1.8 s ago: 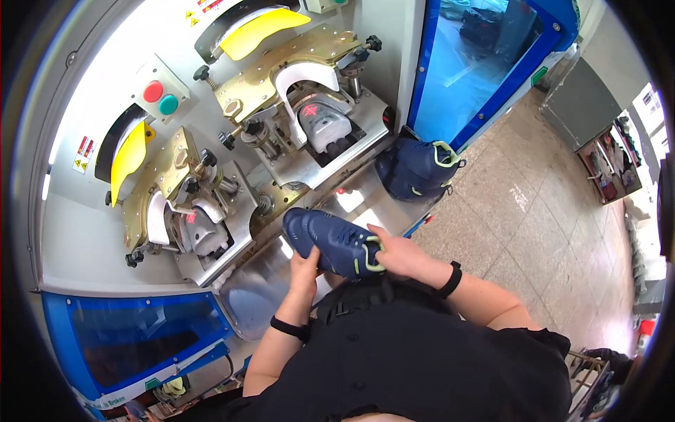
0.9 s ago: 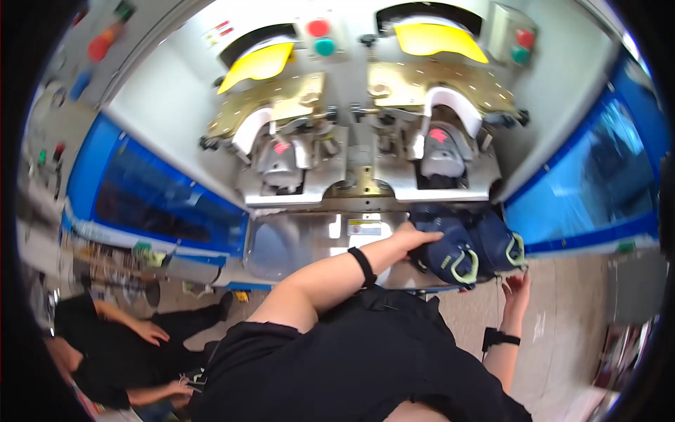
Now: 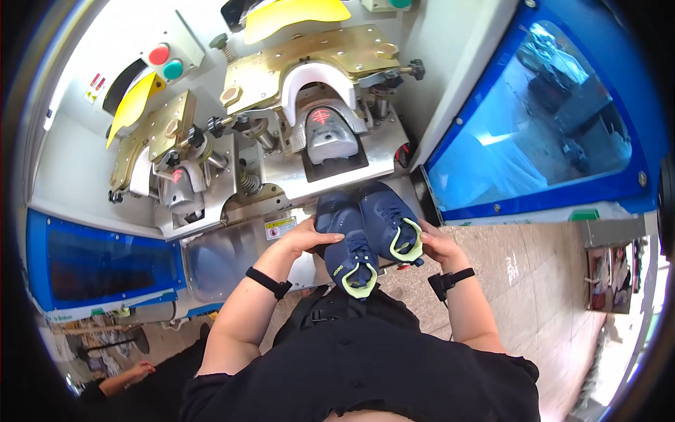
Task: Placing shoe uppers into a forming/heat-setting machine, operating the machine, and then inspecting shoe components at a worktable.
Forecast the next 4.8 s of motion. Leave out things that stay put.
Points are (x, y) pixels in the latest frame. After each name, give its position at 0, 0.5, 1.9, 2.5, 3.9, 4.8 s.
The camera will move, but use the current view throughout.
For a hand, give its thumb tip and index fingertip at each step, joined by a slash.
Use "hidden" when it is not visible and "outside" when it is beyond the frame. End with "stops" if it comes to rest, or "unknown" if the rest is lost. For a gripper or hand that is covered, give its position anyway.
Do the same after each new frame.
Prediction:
navy shoe upper with lime lining: (346, 245) (330, 258) outside outside outside outside
stack of navy shoe uppers: (391, 223) (352, 262) outside outside outside hidden
left hand: (342, 237)/(333, 221) (315, 272)/(311, 251) outside outside outside unknown
right hand: (420, 234)/(403, 217) (401, 240)/(382, 229) outside outside outside unknown

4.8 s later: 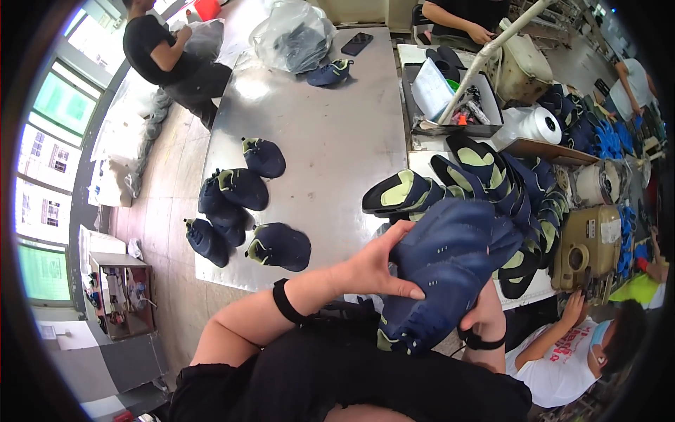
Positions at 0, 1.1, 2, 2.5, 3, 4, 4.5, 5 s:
navy shoe upper with lime lining: (280, 246) (280, 246) (280, 246) (279, 247) (285, 244) (263, 223) (282, 229) (283, 231)
stack of navy shoe uppers: (448, 269) (614, 133) hidden hidden hidden hidden hidden hidden
left hand: (419, 296)/(423, 230) (343, 208)/(349, 208) (318, 248)/(318, 255) (262, 268)/(261, 255) (259, 264)/(262, 260) (235, 248)/(254, 253) (259, 242)/(271, 244) (271, 258)/(279, 251)
right hand: (454, 327)/(460, 236) (620, 130)/(632, 160) (542, 168)/(538, 162) (306, 262)/(312, 256) (289, 260)/(292, 259) (240, 241)/(254, 223) (254, 245)/(264, 230) (265, 237)/(270, 223)

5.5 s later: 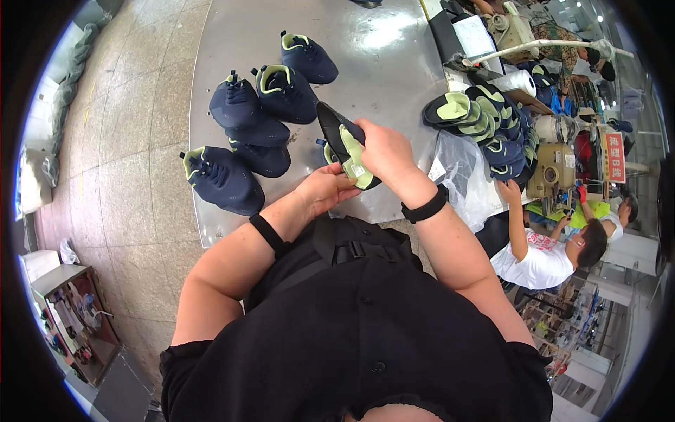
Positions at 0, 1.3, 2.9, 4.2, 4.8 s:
navy shoe upper with lime lining: (346, 146) (353, 159) (340, 151) (337, 167) (340, 153)
flat navy shoe upper with lime lining: outside outside outside (358, 4) (403, 73)
left hand: (354, 179)/(357, 167) (346, 168)/(341, 142) (341, 171)/(317, 163) (334, 184)/(317, 178) (336, 175)/(319, 170)
right hand: (364, 141)/(358, 130) (394, 162)/(383, 170) (363, 162)/(368, 151) (368, 17)/outside (419, 110)/(437, 86)

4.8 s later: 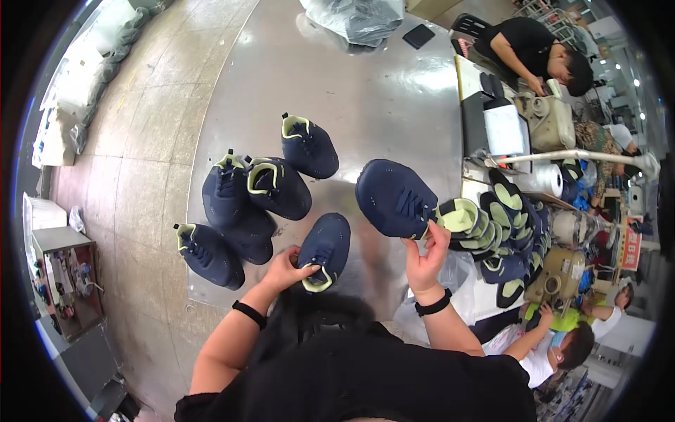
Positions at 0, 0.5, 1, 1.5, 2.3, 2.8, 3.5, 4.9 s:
navy shoe upper with lime lining: (325, 249) (292, 293) (331, 249) (326, 298) outside outside (322, 402) (330, 397)
flat navy shoe upper with lime lining: (395, 198) (338, 269) (356, 282) (349, 345) (349, 345) (349, 345) (349, 345) (401, 419)
left hand: (316, 271)/(304, 257) (300, 242)/(309, 208) (313, 251)/(305, 244) (312, 281)/(322, 283) outside outside (322, 407)/(322, 398) (333, 402)/(331, 394)
right hand: (406, 237)/(431, 219) (385, 285)/(364, 281) (357, 297)/(376, 283) (325, 338)/(346, 327) outside outside (335, 415)/(336, 412) outside

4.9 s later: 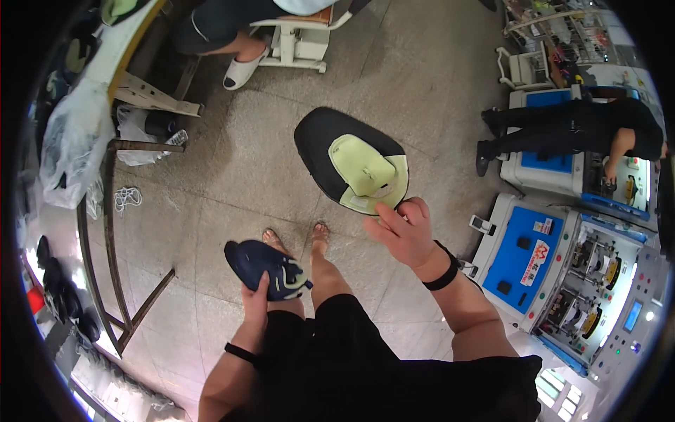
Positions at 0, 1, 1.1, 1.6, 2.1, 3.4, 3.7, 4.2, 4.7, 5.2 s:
navy shoe upper with lime lining: (267, 269) (264, 245) (263, 245) (291, 238) (239, 250) (103, 156) (344, 178) (498, 292) (545, 236) (566, 273)
flat navy shoe upper with lime lining: (353, 161) (390, 205) (391, 203) (425, 134) (394, 147) hidden hidden hidden hidden hidden
navy shoe upper with lime lining: hidden hidden hidden hidden hidden hidden hidden (506, 335) (549, 326) (570, 328)
left hand: (265, 274)/(259, 266) (284, 264)/(266, 225) (285, 264)/(266, 224) (280, 249)/(266, 214) (222, 259)/(216, 235) (109, 156)/(124, 142) (310, 206)/(326, 164) (492, 298)/(494, 282) (544, 240)/(542, 231) (565, 276)/(563, 270)
right hand: (380, 224)/(374, 221) (468, 266)/(473, 273) (471, 267)/(476, 274) (467, 245)/(473, 238) (436, 206)/(421, 191) (125, 207)/(112, 171) (352, 272)/(376, 252) (484, 359)/(495, 361) (539, 336)/(547, 340) (562, 332)/(567, 334)

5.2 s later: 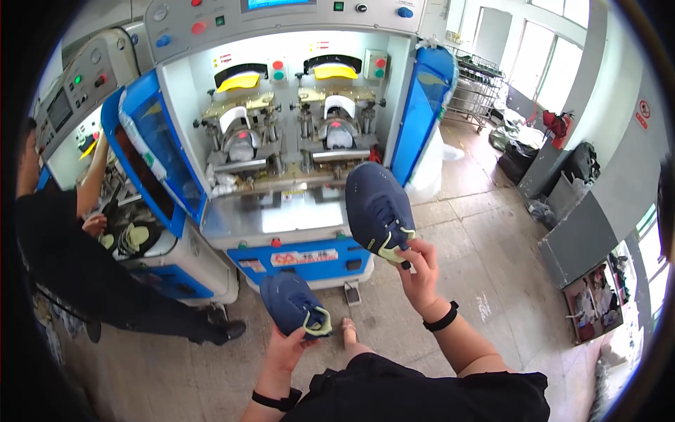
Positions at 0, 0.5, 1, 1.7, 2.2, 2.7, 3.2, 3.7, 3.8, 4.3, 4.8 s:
navy shoe upper with lime lining: (294, 306) (274, 219) (260, 173) (229, 162) (207, 185) (223, 192) (269, 192) (278, 204) (270, 209) stops
navy shoe upper with lime lining: (380, 212) (337, 70) (333, 64) stops
navy shoe upper with lime lining: hidden hidden hidden (233, 102) (232, 69) (226, 76) stops
left hand: (303, 330)/(293, 308) (282, 238)/(269, 227) (265, 190)/(260, 181) (231, 175)/(234, 167) (209, 200)/(213, 196) (219, 204)/(226, 199) (248, 195)/(261, 196) (267, 217)/(267, 211) (261, 221)/(259, 218) stops
right hand: (398, 259)/(400, 250) (341, 76)/(345, 67) (372, 89)/(373, 81) (261, 127)/(261, 117) (245, 76)/(251, 66) (267, 99)/(264, 91) (279, 173)/(278, 174) (282, 184)/(286, 175) (282, 189)/(289, 179) (325, 227)/(326, 213) (327, 225)/(326, 212)

